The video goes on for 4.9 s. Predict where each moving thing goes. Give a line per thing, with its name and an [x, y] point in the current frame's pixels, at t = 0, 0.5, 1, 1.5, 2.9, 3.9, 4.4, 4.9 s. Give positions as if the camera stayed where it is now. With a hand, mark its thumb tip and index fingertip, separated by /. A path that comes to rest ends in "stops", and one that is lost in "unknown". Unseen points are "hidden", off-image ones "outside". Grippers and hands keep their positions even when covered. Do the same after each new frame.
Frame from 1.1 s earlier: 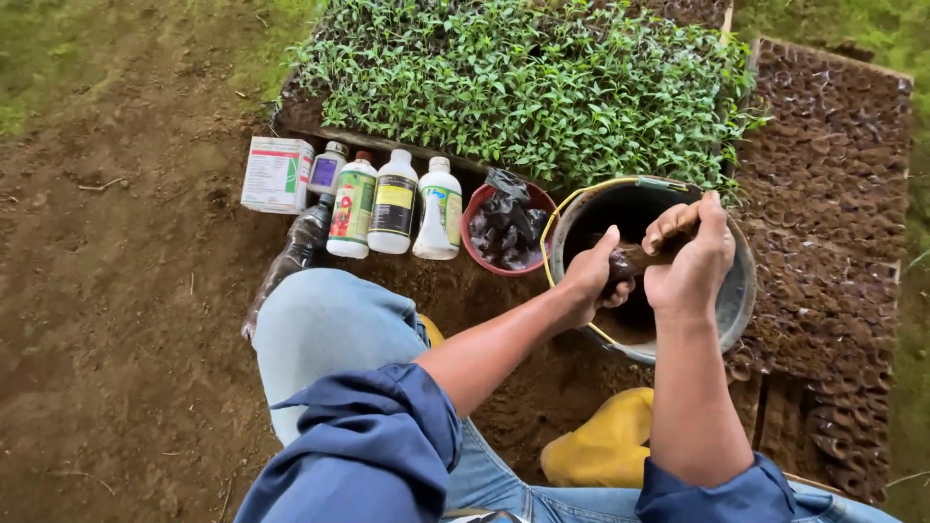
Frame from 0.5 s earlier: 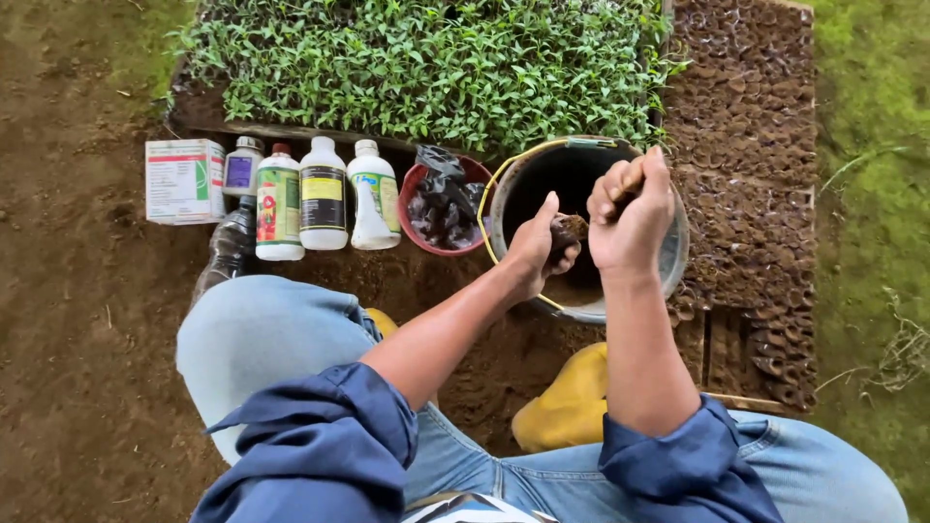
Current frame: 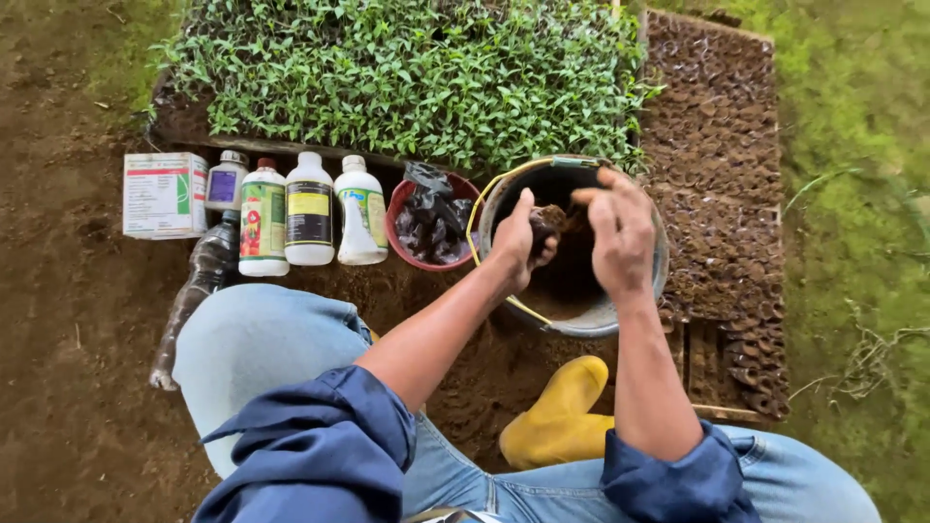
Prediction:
small black soil-filled seedling bag: [542, 228] [536, 226] [521, 222] [524, 225] [528, 207] stops
left hand: [527, 191]/[553, 216] [520, 189]/[548, 214] [502, 181]/[534, 203] [506, 182]/[536, 207] [518, 169]/[532, 192] [513, 161]/[532, 186] stops
right hand: [598, 194]/[579, 187] [552, 222]/[542, 211] [528, 281]/[541, 278] [519, 278]/[520, 277] [536, 217]/[537, 180] [524, 220]/[529, 185] stops

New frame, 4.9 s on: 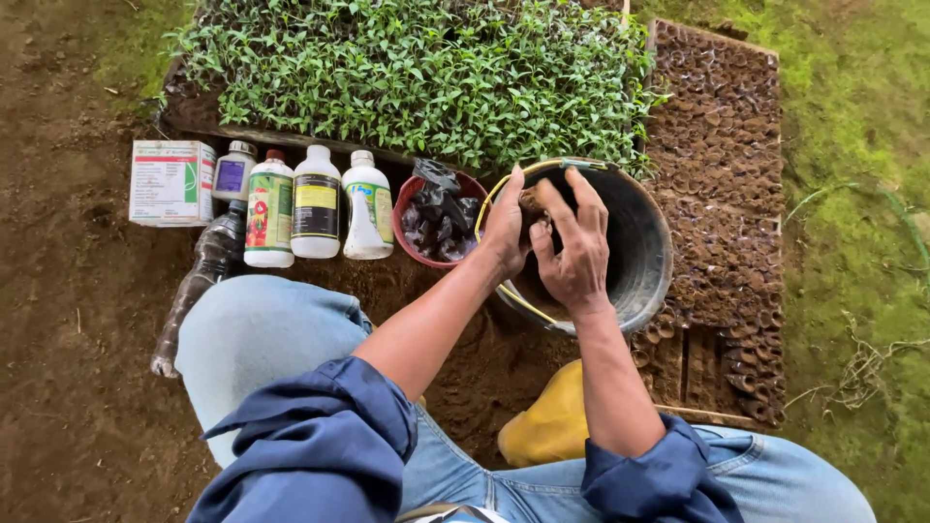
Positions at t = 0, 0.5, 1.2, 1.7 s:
left hand: [520, 162]/[540, 190] [531, 178]/[548, 211] [522, 175]/[536, 202] [523, 180]/[541, 215]
right hand: [534, 222]/[542, 184] [536, 217]/[544, 208] [532, 220]/[541, 209] [587, 204]/[587, 207]

